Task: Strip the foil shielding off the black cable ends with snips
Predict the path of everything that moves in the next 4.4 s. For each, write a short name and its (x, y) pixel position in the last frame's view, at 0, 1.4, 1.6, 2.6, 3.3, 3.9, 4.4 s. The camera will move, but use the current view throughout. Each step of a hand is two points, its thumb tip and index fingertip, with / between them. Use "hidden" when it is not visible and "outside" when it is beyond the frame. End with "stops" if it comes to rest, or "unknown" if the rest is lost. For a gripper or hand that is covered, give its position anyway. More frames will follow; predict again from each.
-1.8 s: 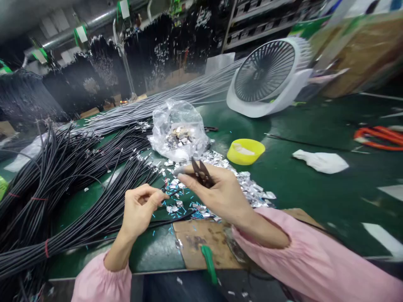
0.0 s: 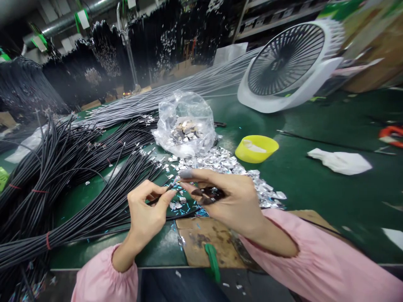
dark metal snips: (210, 194) (209, 182) (211, 177) (209, 176) (201, 175) (203, 174) (202, 183)
black cable: (156, 200) (157, 198) (158, 199) (159, 198) (161, 194) (159, 193) (163, 188)
left hand: (173, 189)/(169, 198) (170, 187)/(174, 198) (171, 189)/(173, 197) (176, 190)/(173, 199) (173, 189)/(167, 199) (175, 188)/(167, 198) (167, 180)/(167, 191)
right hand: (186, 183)/(179, 179) (183, 182)/(174, 166) (183, 179)/(175, 167) (178, 182)/(173, 169) (175, 187)/(175, 177) (175, 182)/(171, 169) (180, 181)/(170, 171)

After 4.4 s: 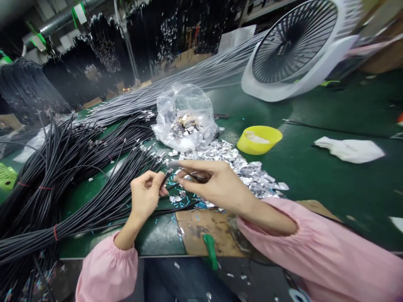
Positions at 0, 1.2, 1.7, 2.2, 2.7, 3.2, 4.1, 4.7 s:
dark metal snips: (199, 176) (173, 195) (181, 166) (188, 180) (190, 175) (192, 173) (186, 195) (193, 174)
black cable: (162, 182) (155, 187) hidden hidden hidden hidden hidden hidden
black cable: hidden hidden (147, 177) (146, 183) (153, 185) (158, 181) (165, 185) (156, 181)
left hand: (166, 174)/(166, 185) (149, 163)/(152, 169) (156, 174)/(153, 180) (153, 175)/(153, 184) (162, 179)/(161, 188) (160, 181)/(164, 187) (172, 182)/(164, 205) (163, 179)/(163, 183)
right hand: (178, 175)/(168, 165) (174, 187)/(171, 194) (168, 168)/(162, 159) (167, 174)/(158, 174) (170, 174)/(172, 181) (174, 178)/(185, 191) (179, 179)/(170, 184) (179, 170)/(174, 169)

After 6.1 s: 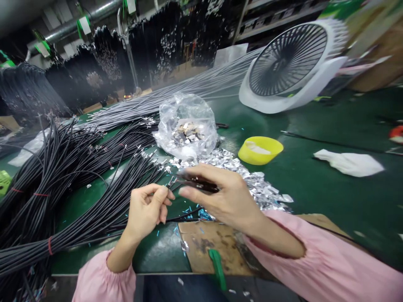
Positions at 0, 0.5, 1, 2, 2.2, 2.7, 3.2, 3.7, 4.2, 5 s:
dark metal snips: (200, 183) (199, 176) (203, 197) (204, 192) (204, 192) (204, 192) (206, 187) (202, 190) (249, 164) (197, 201)
black cable: (166, 190) (165, 197) (164, 193) (159, 193) (159, 193) (161, 193) (162, 190) (168, 196) (172, 196) (174, 193)
left hand: (172, 184)/(171, 200) (175, 196)/(173, 202) (168, 192)/(170, 194) (165, 192)/(166, 182) (165, 192)/(166, 183) (159, 185)/(164, 195) (165, 183)/(162, 208) (187, 198)/(172, 205) (175, 187)/(166, 213) (180, 187)/(171, 211)
right hand: (177, 182)/(178, 180) (179, 184)/(184, 195) (181, 190)/(186, 206) (175, 185)/(163, 188) (175, 185)/(164, 190) (178, 183)/(167, 186) (176, 182)/(176, 185) (179, 188)/(186, 199) (206, 163)/(206, 178) (188, 181)/(187, 190)

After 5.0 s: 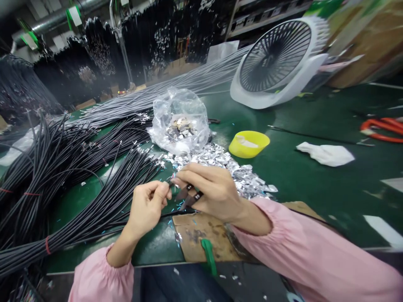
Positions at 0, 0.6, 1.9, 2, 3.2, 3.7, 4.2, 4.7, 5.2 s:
dark metal snips: (190, 195) (200, 181) (204, 177) (204, 178) (202, 177) (202, 176) (199, 177) (198, 177) (200, 182)
black cable: (167, 188) (162, 188) (158, 191) (157, 190) (159, 190) (164, 189) (161, 188) (163, 185) (163, 185)
left hand: (173, 181)/(165, 205) (168, 180)/(170, 195) (166, 187)/(166, 190) (165, 186)/(164, 189) (167, 187)/(165, 194) (165, 187)/(171, 200) (167, 187)/(168, 182) (165, 185)/(171, 174) (166, 185)/(171, 176)
right hand: (181, 175)/(180, 184) (178, 176)/(174, 180) (178, 175)/(174, 174) (178, 176)/(172, 176) (175, 178)/(170, 175) (175, 179)/(171, 172) (178, 177)/(170, 171) (176, 177)/(165, 170) (177, 181)/(164, 165)

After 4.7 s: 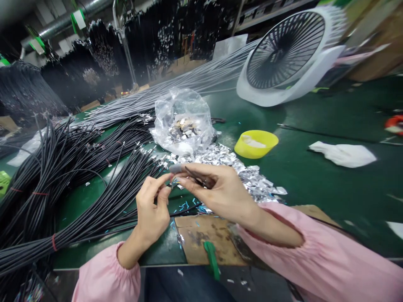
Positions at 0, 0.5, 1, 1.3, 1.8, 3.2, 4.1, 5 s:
dark metal snips: (200, 178) (202, 183) (194, 176) (197, 183) (200, 187) (198, 194) (198, 175) (197, 175)
black cable: (165, 186) (164, 186) (154, 181) (156, 183) (157, 187) (164, 197) (168, 195) (164, 194)
left hand: (166, 186)/(173, 175) (168, 186)/(173, 177) (161, 182)/(155, 173) (160, 184)/(163, 182) (163, 188)/(165, 182) (174, 191)/(170, 207) (179, 195)/(171, 207) (173, 191)/(171, 200)
right hand: (177, 178)/(167, 171) (178, 183)/(166, 166) (174, 176)/(167, 164) (174, 178)/(163, 177) (173, 180)/(163, 182) (172, 190)/(179, 202) (170, 184)/(180, 199) (176, 183)/(179, 188)

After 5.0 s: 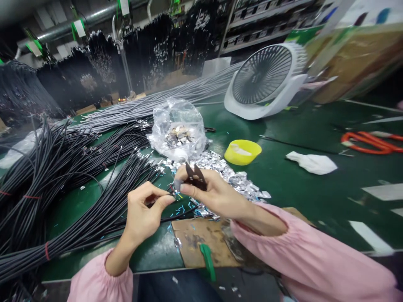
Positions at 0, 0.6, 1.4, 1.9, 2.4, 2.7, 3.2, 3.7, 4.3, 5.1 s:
dark metal snips: (196, 177) (190, 203) (203, 182) (198, 179) (209, 188) (199, 183) (200, 188) (197, 194) (196, 184) (184, 161)
black cable: (164, 196) (164, 196) (165, 192) (163, 196) (162, 189) (164, 190) (163, 191) (163, 192) (159, 187) hidden
left hand: (172, 194)/(170, 202) (173, 187)/(162, 211) (169, 190)/(166, 204) (173, 194)/(168, 202) (168, 187)/(157, 201) (170, 191)/(159, 203) (171, 191)/(160, 204) (171, 190)/(160, 202) (165, 182)/(158, 194) (149, 180)/(152, 182)
right hand: (177, 185)/(179, 190) (182, 191)/(176, 201) (178, 181)/(180, 191) (179, 184)/(180, 191) (180, 183)/(178, 188) (175, 185)/(178, 198) (176, 186)/(171, 193) (178, 190)/(180, 203) (180, 184)/(181, 195) (174, 161)/(181, 172)

